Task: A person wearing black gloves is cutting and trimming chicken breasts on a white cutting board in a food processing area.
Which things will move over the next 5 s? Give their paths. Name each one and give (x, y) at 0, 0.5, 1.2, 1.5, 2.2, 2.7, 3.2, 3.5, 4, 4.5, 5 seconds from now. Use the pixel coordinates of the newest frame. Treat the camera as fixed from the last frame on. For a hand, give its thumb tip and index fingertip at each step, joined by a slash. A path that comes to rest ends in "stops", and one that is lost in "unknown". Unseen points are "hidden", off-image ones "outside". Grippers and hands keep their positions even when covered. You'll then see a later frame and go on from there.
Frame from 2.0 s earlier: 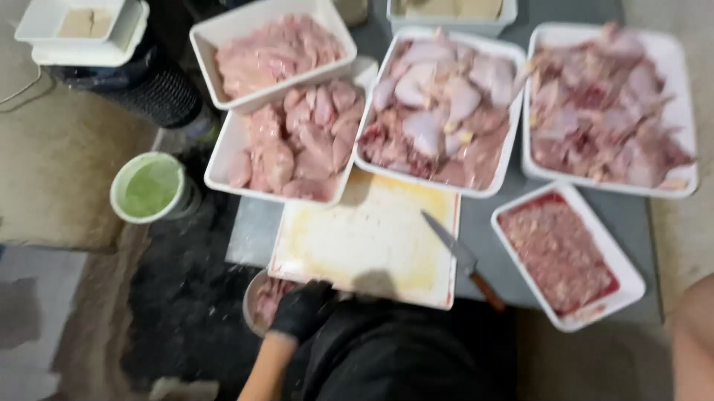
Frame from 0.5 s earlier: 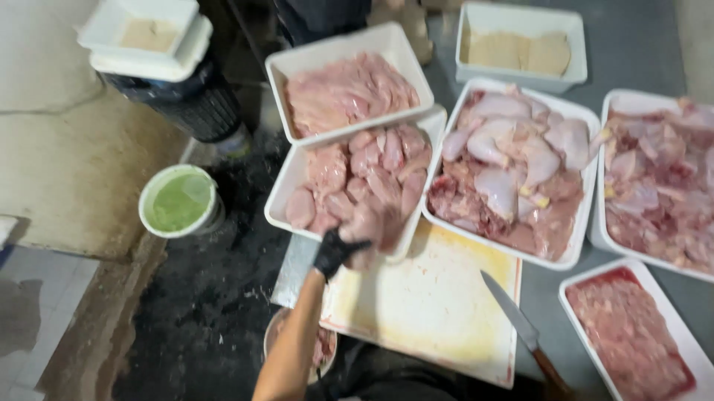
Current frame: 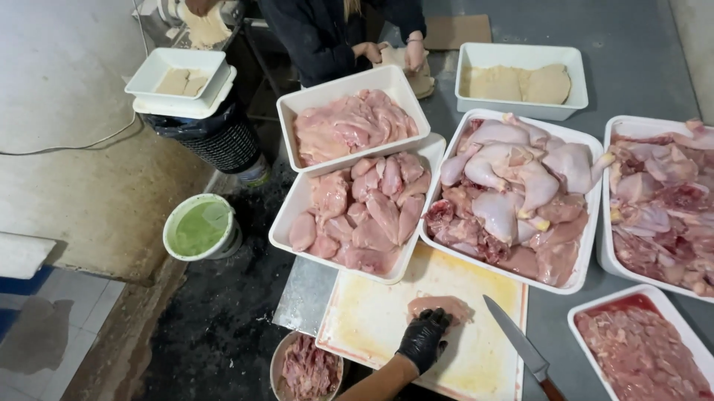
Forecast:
large knife with wooden handle: (529, 354) (529, 354) (545, 341) (558, 354) (532, 379) (505, 379) (464, 382) outside outside outside outside
raw chicken breast: (440, 310) (433, 321) (436, 318) (435, 321) (439, 322) (442, 318) (504, 330) (478, 332) (448, 333) (459, 353) (461, 361)
left hand: (444, 341)/(452, 314) (480, 331)/(473, 303) (437, 353)/(429, 319) (446, 341)/(458, 332) (448, 341)/(454, 330) (451, 332)/(456, 332) (534, 331)/(545, 334) unknown

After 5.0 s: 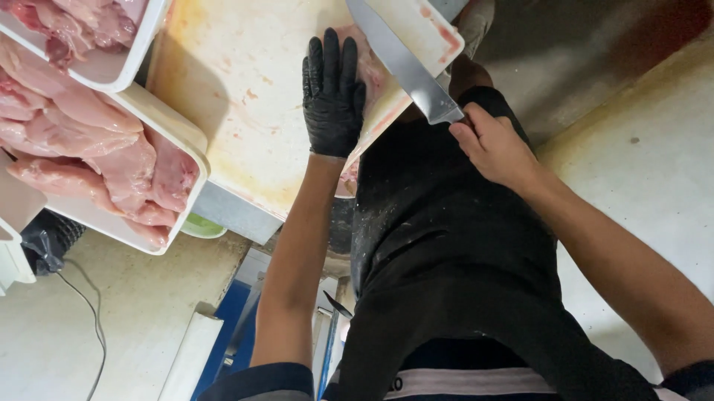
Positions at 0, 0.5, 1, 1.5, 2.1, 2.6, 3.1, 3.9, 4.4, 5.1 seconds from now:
large knife with wooden handle: (424, 89) (428, 72) (407, 76) (411, 97) (401, 103) (402, 122) (422, 157) (445, 140) (362, 125) (404, 122)
raw chicken breast: (359, 69) (372, 70) (373, 67) (377, 68) (380, 72) (380, 76) (375, 75) (366, 69) stops
thin chicken slice: hidden hidden hidden hidden hidden hidden hidden (308, 98) (291, 125) (254, 139)
left hand: (359, 76)/(349, 41) (366, 75)/(353, 39) (376, 74)/(356, 33) (377, 73)/(356, 34) (381, 72)/(360, 41) (378, 73)/(357, 42) (366, 68)/(343, 32) (284, 100)/(288, 92) (268, 148)/(262, 134) (308, 157)/(286, 144)
right hand: (454, 125)/(464, 134) (463, 103)/(466, 109) (428, 103)/(438, 96) (436, 119)/(444, 109) (413, 120)/(428, 113) (425, 145)/(435, 130) (456, 177)/(464, 171) (485, 159)/(495, 149) (393, 145)/(409, 136) (448, 149)/(465, 140)

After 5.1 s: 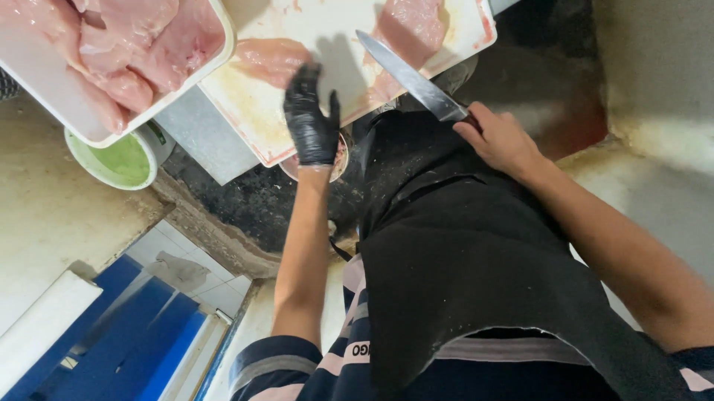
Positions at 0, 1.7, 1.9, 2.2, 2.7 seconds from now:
large knife with wooden handle: (427, 92) (510, 53) (502, 47) (467, 63) (448, 46)
raw chicken breast: (408, 33) (408, 33) (408, 33) (415, 43) (411, 52)
right hand: (458, 126)/(471, 126) (519, 96)/(523, 88) (514, 92)/(513, 101) (485, 103)/(482, 113) (453, 77)/(452, 83)

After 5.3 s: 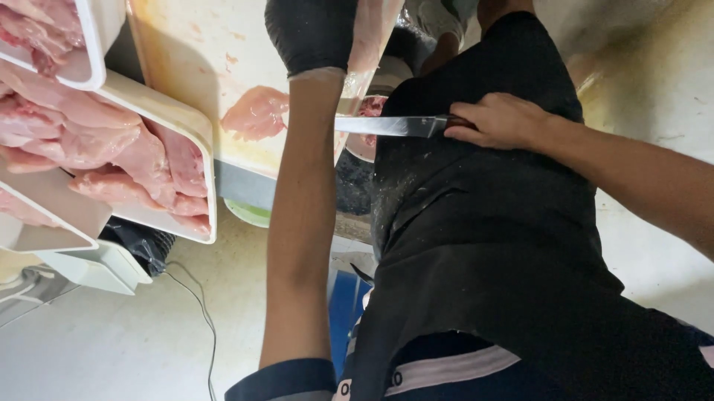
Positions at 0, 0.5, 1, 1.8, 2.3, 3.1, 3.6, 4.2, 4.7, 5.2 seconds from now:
large knife with wooden handle: (402, 126) (405, 103) (392, 32) (335, 57) (369, 43) outside outside (394, 0) (408, 28) (383, 25)
raw chicken breast: hidden (340, 14) (340, 14) (340, 14) (340, 14) outside (336, 5) outside outside outside
thin chicken slice: hidden hidden (301, 20) (278, 34) (253, 90) (252, 99) (252, 106) stops
right hand: (447, 128)/(453, 122) (452, 112)/(459, 99) (426, 64)/(445, 72) (375, 84)/(398, 83) (419, 77)/(444, 81) outside/(469, 15) (459, 32)/(478, 38) (423, 45)/(437, 47) (439, 71)/(454, 66) (396, 50)/(404, 43)

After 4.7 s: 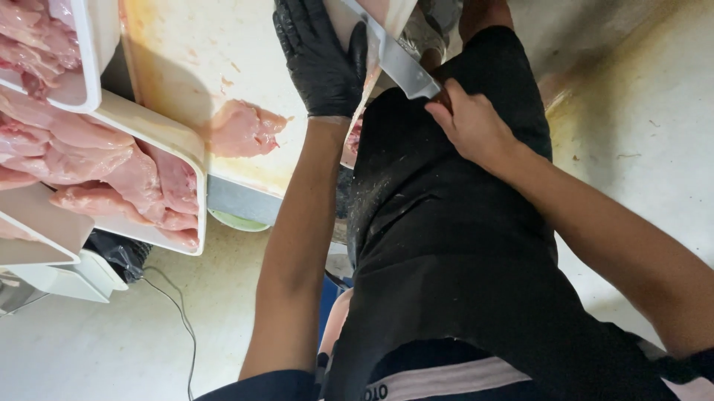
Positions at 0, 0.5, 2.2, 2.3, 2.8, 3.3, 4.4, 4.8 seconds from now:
large knife with wooden handle: (402, 67) (379, 64) (406, 130) (408, 154) (416, 106) (357, 113) (412, 65) outside
raw chicken breast: (355, 25) (350, 26) (333, 62) stops
thin chicken slice: (243, 134) (243, 134) (243, 134) (243, 134) (243, 134) (243, 134) (277, 121) (309, 78)
thin chicken slice: (248, 125) (248, 125) (248, 125) (248, 125) (248, 125) (248, 125) (277, 122) (309, 78)
thin chicken slice: hidden hidden hidden hidden (258, 49) (250, 78) (272, 135) (305, 88)
left hand: (359, 23)/outside (358, 23)/outside (288, 30)/(239, 18) (276, 34)/(230, 25) (273, 60)/(261, 51) (260, 79)/(249, 69) (279, 139)/(259, 118) (318, 96)/(284, 62)
right hand: (429, 108)/(442, 103) (391, 88)/(398, 81) (446, 152)/(455, 149) (452, 160)/(464, 156) (460, 130)/(481, 121) (394, 147)/(413, 146) (453, 101)/(476, 98) outside

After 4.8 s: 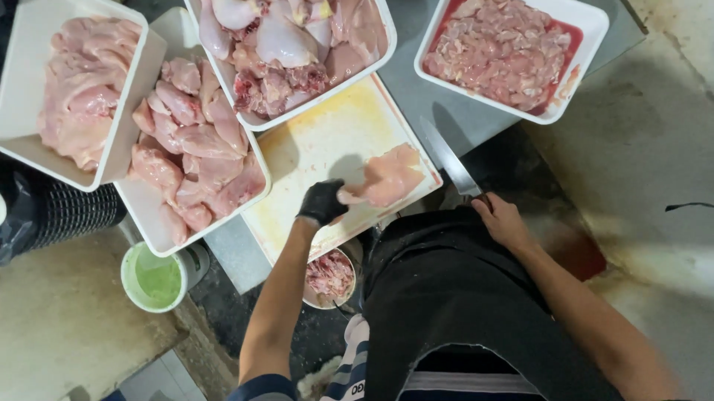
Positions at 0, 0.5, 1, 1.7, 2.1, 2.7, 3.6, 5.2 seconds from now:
large knife with wooden handle: (459, 175) (479, 152) (465, 158) (441, 175) (435, 190) (423, 182) (450, 176) (476, 175)
raw chicken breast: (392, 175) (406, 180) (370, 192) (91, 91) stops
raw chicken breast: hidden hidden (215, 161) (215, 161) (218, 162) (232, 178) (334, 151) (340, 176)
left hand: (353, 203)/(347, 179) (411, 186)/(404, 168) (380, 181)/(381, 175) (152, 117)/(106, 118) (220, 141)/(205, 136) (247, 179)/(234, 155) (343, 133)/(322, 124) (395, 153)/(377, 123)
right hand: (472, 200)/(481, 209) (502, 175)/(508, 182) (488, 176)/(490, 177) (452, 209)/(466, 204) (451, 222)/(462, 219) (446, 210)/(455, 209) (469, 211)/(480, 205) (488, 206)/(494, 188)

